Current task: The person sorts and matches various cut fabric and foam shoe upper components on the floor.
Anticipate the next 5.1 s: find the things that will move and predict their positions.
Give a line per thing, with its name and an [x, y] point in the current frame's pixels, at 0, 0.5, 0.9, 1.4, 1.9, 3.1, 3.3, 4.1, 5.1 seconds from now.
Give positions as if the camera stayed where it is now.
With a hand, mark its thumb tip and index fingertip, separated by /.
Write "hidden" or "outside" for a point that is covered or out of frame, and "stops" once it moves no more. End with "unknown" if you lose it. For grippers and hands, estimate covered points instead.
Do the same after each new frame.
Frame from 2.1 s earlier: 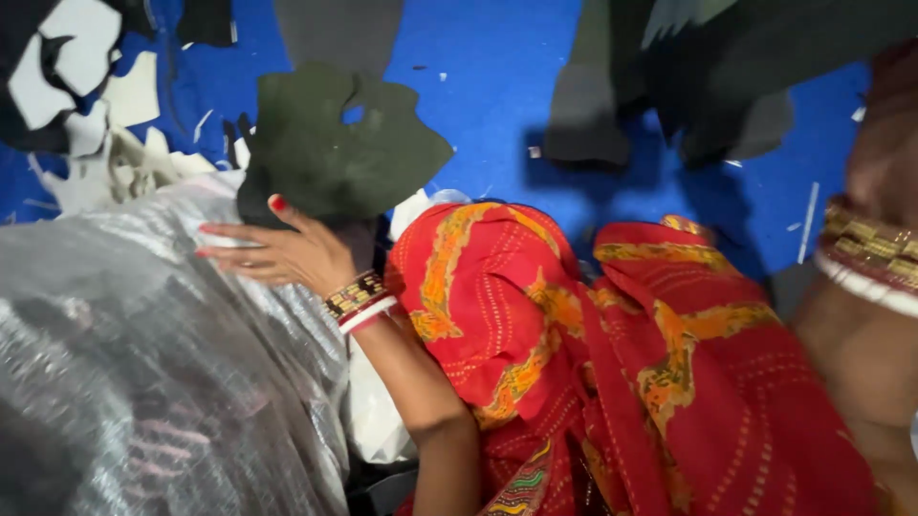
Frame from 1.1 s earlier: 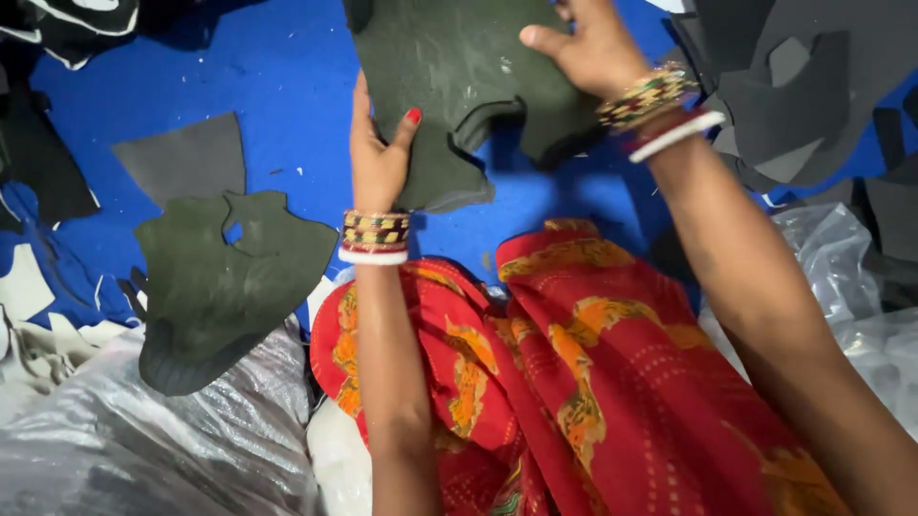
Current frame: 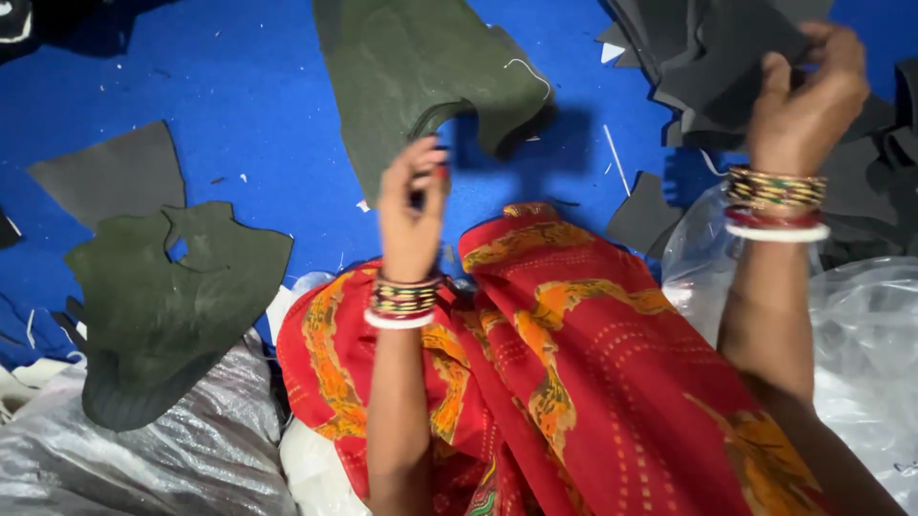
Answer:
grey foam quarter piece: [739, 64] [489, 73] [480, 83] [477, 81] [475, 84] [488, 87] stops
grey foam quarter piece: hidden [727, 77] [727, 77] [727, 77] [727, 77] [737, 81] [741, 56] [360, 163] [380, 162]
left hand: [441, 173]/[427, 138] [490, 151]/[472, 129] [489, 154]/[457, 114] [488, 152]/[479, 140] [486, 155]/[476, 143] [438, 139]/[412, 94] [431, 197]/[419, 161] [349, 173]/[343, 162] [382, 166]/[340, 129]
right hand: [756, 82]/[790, 45] [542, 90]/[543, 71] [527, 80]/[525, 68] [524, 80]/[528, 60] [521, 90]/[526, 72] [731, 120]/[773, 103] [666, 99]/[678, 87] [428, 173]/[427, 166] [429, 177]/[443, 169]

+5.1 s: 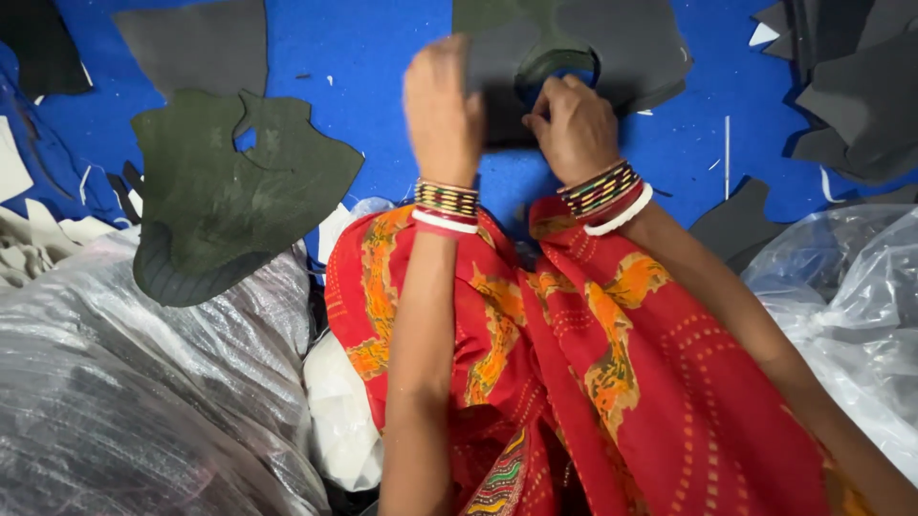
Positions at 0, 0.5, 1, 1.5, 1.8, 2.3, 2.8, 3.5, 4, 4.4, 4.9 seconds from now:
dark green shoe upper: [237, 193] [237, 193] [208, 130] [229, 110] outside [555, 60] [529, 33] [491, 33] stops
folded green shoe upper: hidden hidden hidden [217, 181] [121, 216] [180, 212] stops
grey foam quarter piece: [499, 79] [458, 82] [458, 82] [458, 82] [458, 82] hidden hidden hidden hidden hidden hidden
grey foam quarter piece: hidden hidden hidden hidden hidden hidden [910, 97] [910, 97] outside [623, 31] [611, 32]
left hand: [482, 95]/[455, 41] [327, 105]/[220, 77] [197, 212]/[197, 195] [204, 227]/[200, 223] [160, 326]/[127, 317] [521, 189]/[523, 158] [465, 44]/outside [447, 66]/[420, 16] [504, 87]/[496, 48] [594, 126]/[572, 71] [591, 116]/[572, 67]
right hand: [526, 118]/[544, 113] [570, 105]/[573, 103] [272, 260]/[234, 197] [276, 183]/[255, 172] [170, 321]/[165, 314] [638, 16]/outside outside [756, 27]/outside outside [676, 43]/[687, 9] [656, 34]/[659, 7]

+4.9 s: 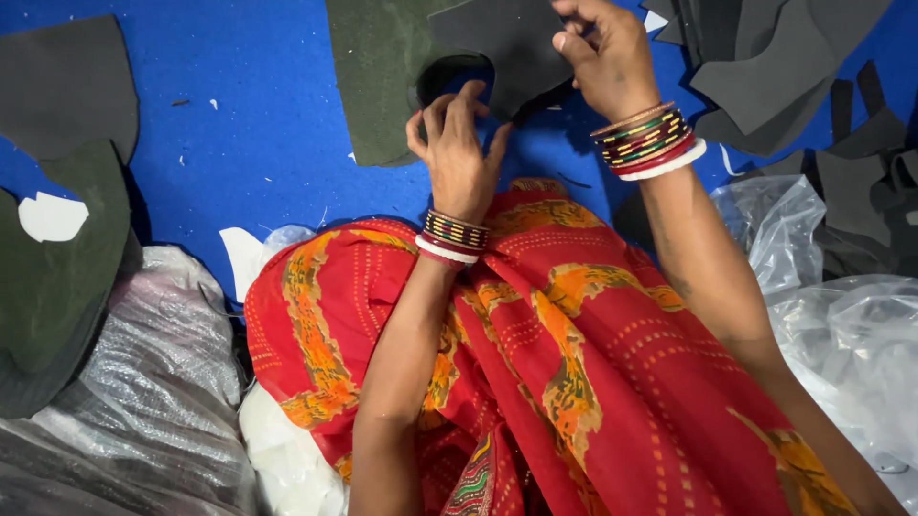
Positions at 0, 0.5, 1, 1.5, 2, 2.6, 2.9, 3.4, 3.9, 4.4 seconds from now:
grey foam quarter piece: [509, 46] [525, 43] [526, 45] [537, 51] stops
grey foam quarter piece: hidden hidden hidden hidden hidden [669, 85] [568, 109] [379, 86] [394, 94] [395, 91]
grey foam quarter piece: [767, 69] [767, 69] [767, 69] [767, 69] [767, 69] [763, 90] [681, 114] [654, 126] stops
left hand: [506, 126]/[478, 81] [510, 126]/[499, 109] [512, 129]/[500, 114] [515, 138]/[490, 103] [416, 142]/[402, 111] [512, 162]/[508, 131] [554, 159]/[551, 131] [352, 112]/[347, 92] [364, 114]/[353, 90] [370, 114]/[357, 95]
right hand: [557, 37]/[556, 10] [564, 44]/[567, 18] [555, 49]/[564, 24] [479, 68]/[464, 3] [703, 62]/outside [758, 116]/[776, 113] [678, 149]/[686, 149] [445, 123]/[446, 115] stops

